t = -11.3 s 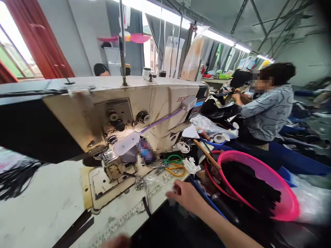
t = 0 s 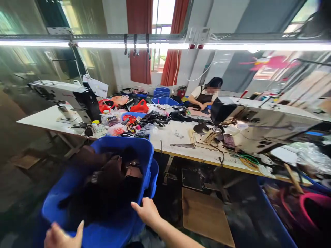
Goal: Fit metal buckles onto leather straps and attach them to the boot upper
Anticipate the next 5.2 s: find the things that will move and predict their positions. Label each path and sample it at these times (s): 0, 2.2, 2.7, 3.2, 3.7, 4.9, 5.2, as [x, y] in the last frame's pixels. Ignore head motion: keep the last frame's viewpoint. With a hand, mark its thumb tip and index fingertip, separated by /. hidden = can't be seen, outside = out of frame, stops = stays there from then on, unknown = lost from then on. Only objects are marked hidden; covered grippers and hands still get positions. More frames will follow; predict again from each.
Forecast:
brown leather boot upper: [111, 176] [171, 129] [187, 145] [182, 151] [184, 148] stops
dark leather strap: [182, 145] [182, 145] [182, 145] [182, 145] [197, 147] [201, 146] [201, 146]
large blue plastic bin: [98, 189] hidden [173, 137] stops
left hand: [90, 211]/[72, 207] [169, 121]/[171, 122] [182, 130]/[180, 132] [176, 139]/[171, 139] [177, 143]/[171, 143] [179, 148]/[176, 145] [178, 148]/[176, 146]
right hand: [134, 202]/[139, 208] [179, 126]/[177, 126] [183, 128]/[180, 127] [185, 135]/[182, 135] [204, 147]/[203, 147] [207, 147]/[206, 147] [207, 148]/[205, 148]

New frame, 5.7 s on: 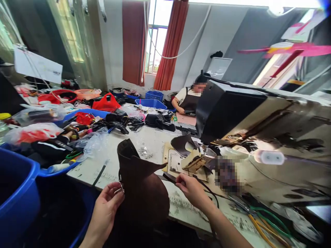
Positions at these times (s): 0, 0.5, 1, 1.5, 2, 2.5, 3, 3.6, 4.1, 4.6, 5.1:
brown leather boot upper: [142, 187] [133, 178] [126, 175] [132, 174] [121, 179] [128, 174] [138, 169] [145, 169] [148, 165] stops
dark leather strap: [171, 178] [120, 180] [114, 185] [121, 184] [115, 186] [119, 183] [127, 175] [138, 181] [153, 179] [155, 181] [155, 181]
small metal buckle: [122, 188] [125, 185] [122, 183] [127, 184] [123, 185] [127, 183] [132, 179] [143, 181] [154, 183] stops
left hand: [125, 190]/[118, 183] [126, 186]/[118, 178] [123, 184]/[118, 175] [127, 184]/[123, 179] [126, 183]/[119, 178] [128, 183]/[125, 180] [130, 175]/[130, 174] [136, 177]/[135, 173] [153, 184]/[149, 180] [153, 186]/[149, 181] [153, 187]/[149, 182]
right hand: [175, 184]/[174, 185] [131, 180]/[125, 178] [132, 180]/[125, 180] [134, 183]/[128, 182] [141, 185]/[137, 180] [138, 181]/[135, 179] [140, 182]/[135, 180] [141, 186]/[138, 185] [156, 184]/[153, 181] [157, 187]/[156, 182] [157, 187]/[158, 182]

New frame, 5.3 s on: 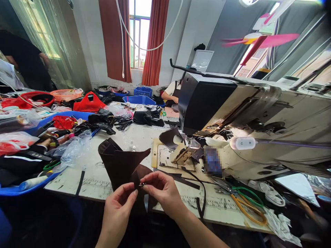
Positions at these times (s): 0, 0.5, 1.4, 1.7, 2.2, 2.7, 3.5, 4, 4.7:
dark leather strap: [138, 184] [139, 187] [137, 188] [141, 185] [146, 181] [116, 172] [136, 177] [136, 170] [153, 176]
small metal buckle: [141, 184] [141, 189] [138, 189] [139, 194] [126, 179] [118, 169] [135, 173] hidden hidden
small metal buckle: hidden hidden hidden hidden hidden hidden [143, 154] [137, 166] [145, 172]
left hand: [137, 189]/[135, 184] [139, 192]/[137, 187] [137, 194]/[138, 190] [139, 200]/[139, 191] [151, 188]/[145, 186] [117, 170]/[111, 172] [136, 172]/[136, 171] [137, 168]/[139, 170] [152, 172]/[154, 179]
right hand: [142, 188]/[144, 182] [143, 191]/[142, 185] [142, 192]/[145, 191] [135, 200]/[142, 188] [144, 183]/[148, 189] [142, 155]/[139, 152] [144, 156]/[141, 154] [140, 171]/[135, 170] [154, 179]/[156, 179]

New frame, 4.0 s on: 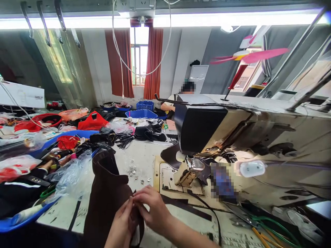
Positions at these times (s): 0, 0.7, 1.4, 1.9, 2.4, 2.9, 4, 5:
dark leather strap: [133, 200] [151, 208] [148, 207] [147, 207] [146, 209] [147, 209] [152, 208] [150, 205]
small metal buckle: hidden hidden [143, 205] [143, 206] [146, 211] [147, 212] [152, 209] [151, 206]
small metal buckle: [134, 194] [144, 202] [156, 212] [156, 211] [158, 216] [161, 220] [164, 217] [163, 212]
left hand: [134, 198]/[138, 198] [151, 204]/[154, 212] [150, 207]/[140, 192] [148, 208]/[137, 196] [151, 210]/[141, 199] [152, 210]/[141, 199] [155, 207]/[145, 202] [155, 206]/[144, 203]
right hand: [139, 200]/[132, 199] [152, 213]/[155, 213] [156, 219]/[155, 212] [157, 215]/[153, 212] [158, 217]/[156, 214] [162, 220]/[158, 218] [167, 219]/[165, 217] [165, 216]/[166, 214]

